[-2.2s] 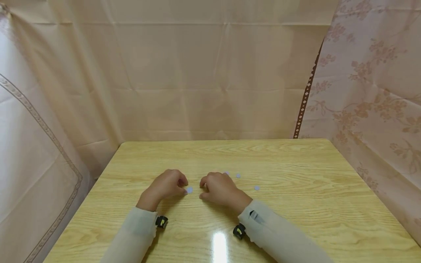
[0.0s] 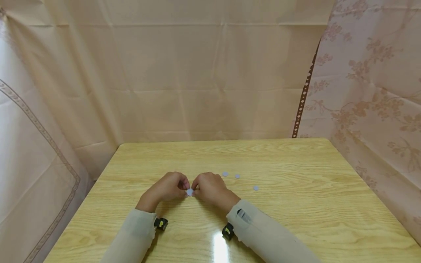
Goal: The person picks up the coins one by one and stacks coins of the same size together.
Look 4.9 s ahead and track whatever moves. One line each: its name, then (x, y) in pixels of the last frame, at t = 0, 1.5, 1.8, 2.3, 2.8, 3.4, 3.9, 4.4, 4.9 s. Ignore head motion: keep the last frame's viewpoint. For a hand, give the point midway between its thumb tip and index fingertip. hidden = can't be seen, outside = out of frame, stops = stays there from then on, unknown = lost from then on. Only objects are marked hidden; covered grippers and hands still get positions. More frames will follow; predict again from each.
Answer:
silver coin: (189, 192) (194, 188) (195, 188) (199, 189) (204, 192) (208, 199) (210, 203) (211, 208) (211, 208)
left hand: (188, 192) (193, 190) (195, 190) (199, 191) (203, 194) (209, 202) (209, 205) (210, 209) (209, 210)
right hand: (192, 192) (195, 190) (197, 191) (202, 191) (206, 195) (211, 202) (213, 206) stops

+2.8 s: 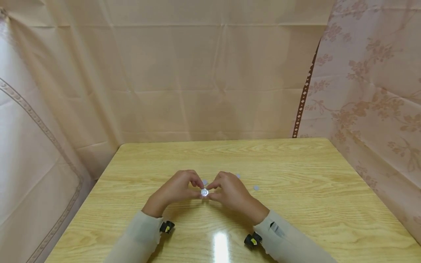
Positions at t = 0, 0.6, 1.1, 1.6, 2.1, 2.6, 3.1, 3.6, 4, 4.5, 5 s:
silver coin: (205, 192) (209, 198) (211, 203) (212, 207) stops
left hand: (204, 194) (210, 202) (210, 205) (210, 209) (210, 210) (210, 210) (210, 210) (210, 210) (211, 210) (210, 210) (205, 208)
right hand: (207, 195) (211, 202) (213, 206) (213, 209) stops

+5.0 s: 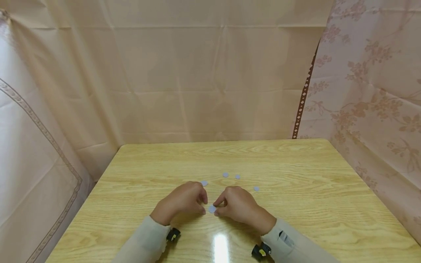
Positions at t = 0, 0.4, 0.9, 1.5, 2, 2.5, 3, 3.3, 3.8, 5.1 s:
left hand: (205, 209) (203, 206) (197, 192) (199, 174) (199, 171) (200, 174) (204, 178) (206, 179) (206, 184) (206, 187)

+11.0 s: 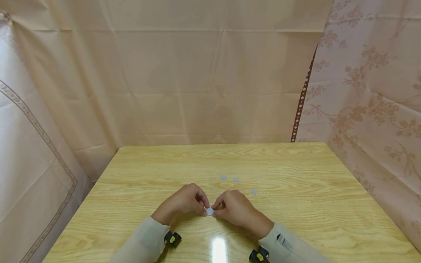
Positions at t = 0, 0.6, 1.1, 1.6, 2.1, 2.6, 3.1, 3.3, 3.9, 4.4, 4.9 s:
silver coin: (209, 211) (209, 210) (206, 209) (202, 206) stops
left hand: (207, 212) (206, 211) (204, 210) (199, 207) stops
right hand: (213, 212) (212, 211) (209, 210) (205, 207) (205, 207) (206, 205) (215, 195) (219, 191) (224, 190) (224, 197) (223, 197)

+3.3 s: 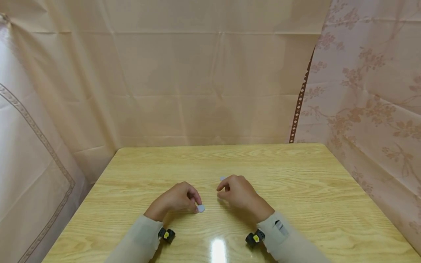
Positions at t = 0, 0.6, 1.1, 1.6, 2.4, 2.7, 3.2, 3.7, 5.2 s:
silver coin: hidden (221, 197) (221, 197) (221, 198) (218, 201) (218, 201) (217, 202) (218, 202) (224, 208)
right hand: (218, 193) (223, 192) (223, 198) (222, 199) (220, 200) (219, 202) (219, 203) (220, 202) (223, 210)

